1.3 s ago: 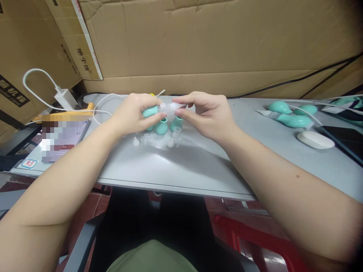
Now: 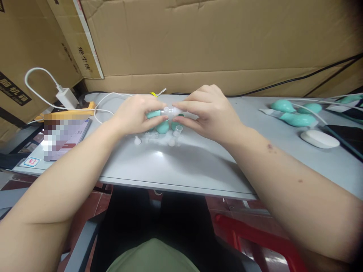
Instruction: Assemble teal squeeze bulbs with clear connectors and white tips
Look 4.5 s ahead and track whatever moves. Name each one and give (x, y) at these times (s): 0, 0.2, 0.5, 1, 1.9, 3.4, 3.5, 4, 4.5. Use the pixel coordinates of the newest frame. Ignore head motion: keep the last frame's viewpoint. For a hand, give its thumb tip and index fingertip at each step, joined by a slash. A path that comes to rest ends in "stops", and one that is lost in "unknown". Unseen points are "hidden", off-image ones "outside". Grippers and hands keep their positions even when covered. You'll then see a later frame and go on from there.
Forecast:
teal squeeze bulb with clear connector and white tip: (161, 113) (161, 113) (162, 115) (165, 118) (140, 101) (134, 94) stops
left hand: (165, 116)/(165, 118) (166, 116)/(165, 118) (164, 117)/(162, 118) (167, 119)/(160, 119) (141, 98)/(136, 98) (154, 125)/(156, 128) (152, 126)/(154, 129) (135, 139)/(138, 136) (130, 138)/(135, 143)
right hand: (171, 114)/(168, 112) (174, 113)/(170, 112) (174, 116)/(174, 118) (173, 119)/(182, 126) (177, 108)/(173, 105) (178, 131)/(179, 137) (177, 130)/(178, 137) (153, 135)/(152, 140) (153, 133)/(155, 143)

